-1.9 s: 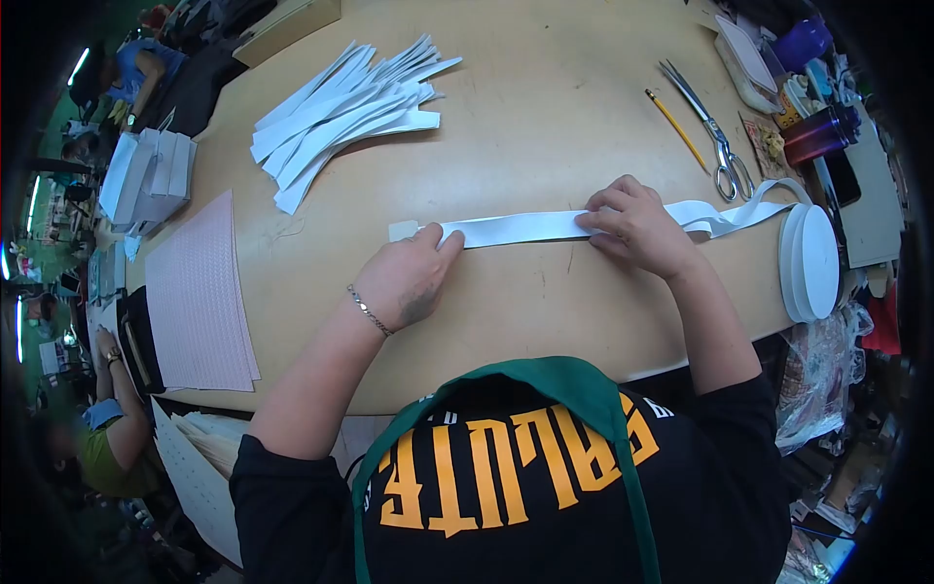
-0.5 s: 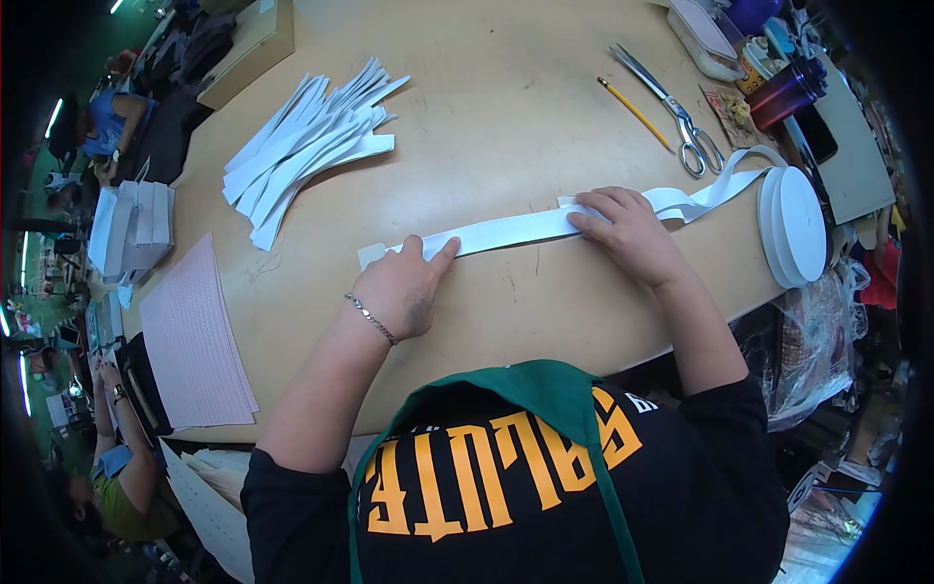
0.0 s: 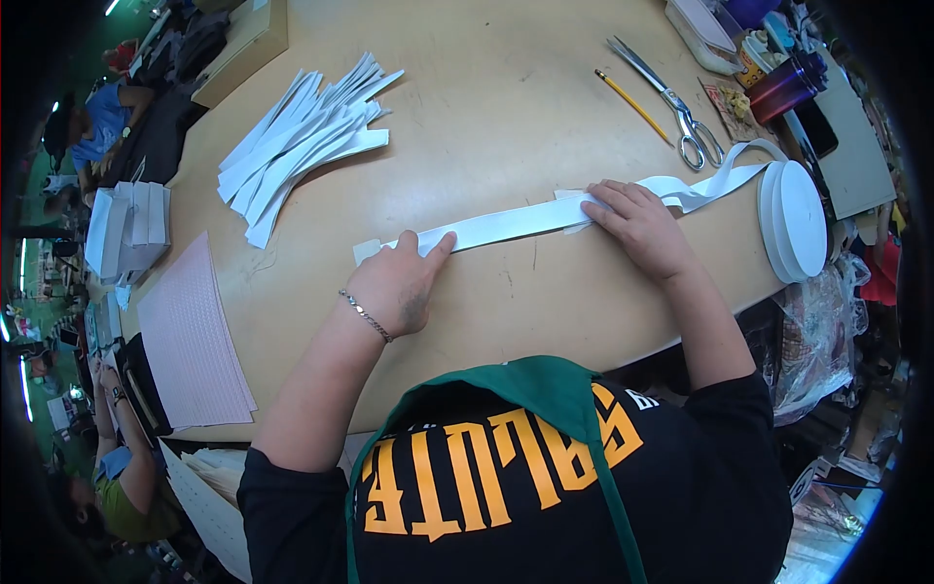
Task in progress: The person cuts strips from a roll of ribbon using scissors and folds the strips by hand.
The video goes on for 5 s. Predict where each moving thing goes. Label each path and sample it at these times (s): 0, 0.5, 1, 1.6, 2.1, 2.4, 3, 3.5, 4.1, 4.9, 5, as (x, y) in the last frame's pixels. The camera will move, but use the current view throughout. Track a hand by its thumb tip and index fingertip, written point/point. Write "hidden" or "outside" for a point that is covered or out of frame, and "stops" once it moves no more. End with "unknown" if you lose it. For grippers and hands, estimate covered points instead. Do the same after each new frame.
silver scissors: (676, 105) (676, 105) (676, 105) (676, 105) (676, 105) (672, 102) (687, 89) (633, 326) (606, 326) (594, 301) (591, 298)
right hand: (611, 224)/(593, 207) (575, 219)/(565, 197) (577, 229)/(564, 202) (568, 263)/(564, 238) (652, 164)/(657, 143) (689, 148)/(696, 137) (713, 125)/(718, 119) (645, 400)/(654, 404) (619, 384)/(619, 410) (595, 356)/(598, 384) (591, 351)/(595, 383)

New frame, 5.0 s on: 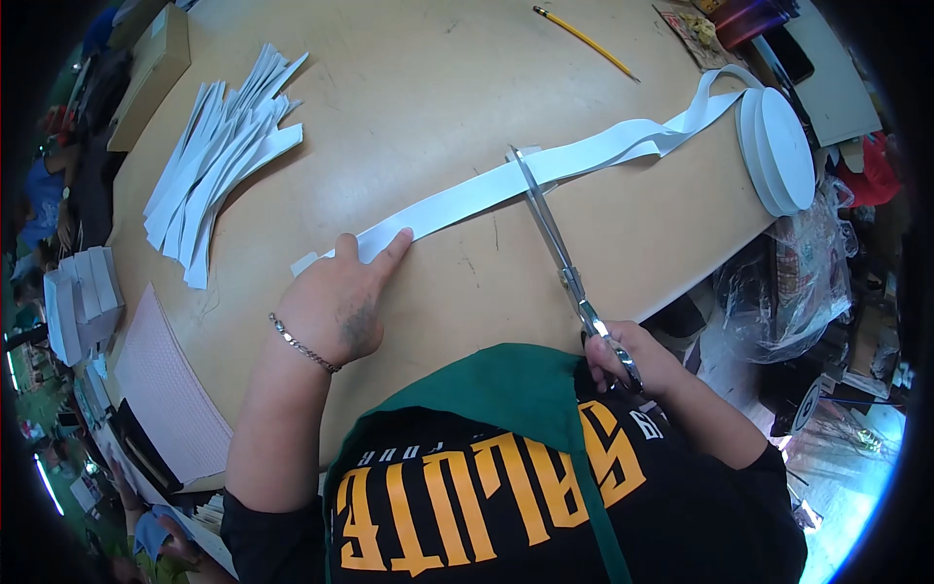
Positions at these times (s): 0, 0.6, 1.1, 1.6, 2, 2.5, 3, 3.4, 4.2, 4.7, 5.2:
silver scissors: (572, 283) (568, 281) (567, 284) (564, 271) (574, 269) (648, 26) (638, 36) stops
white ribbon strip: (425, 216) (426, 215) (423, 215) (424, 214) (426, 216) (429, 214) (424, 216) (426, 215) (409, 223) (421, 271) (167, 115)
left hand: (355, 314)/(402, 237) (354, 312)/(403, 235) (353, 312)/(402, 236) (353, 312)/(402, 236) (355, 314)/(403, 235) (357, 316)/(401, 237) (359, 320)/(402, 237) (358, 318)/(403, 238) (361, 317)/(395, 239) (371, 272)/(359, 237) (131, 202)/(138, 207)
right hand: (581, 340)/(589, 366) (567, 342)/(581, 367) (560, 342)/(582, 369) (566, 330)/(592, 361) (584, 346)/(596, 360) (662, 73)/(678, 78) (523, 237)/(522, 196) (507, 246)/(516, 187) (494, 199)/(486, 176) (493, 239)/(483, 232) (258, 77)/(275, 38)

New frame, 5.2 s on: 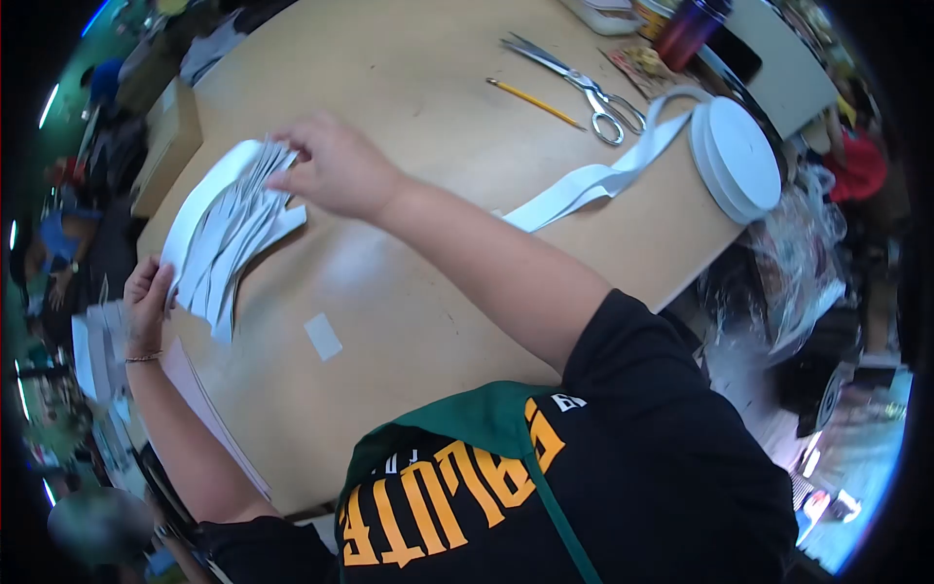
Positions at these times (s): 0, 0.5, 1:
white ribbon strip: (198, 201) (202, 237) hidden
left hand: (168, 266)/(174, 270) (354, 249)/(343, 239) (500, 255)/(488, 243)
right hand: (268, 179)/(276, 145) (517, 233)/(499, 212) (507, 246)/(507, 233)

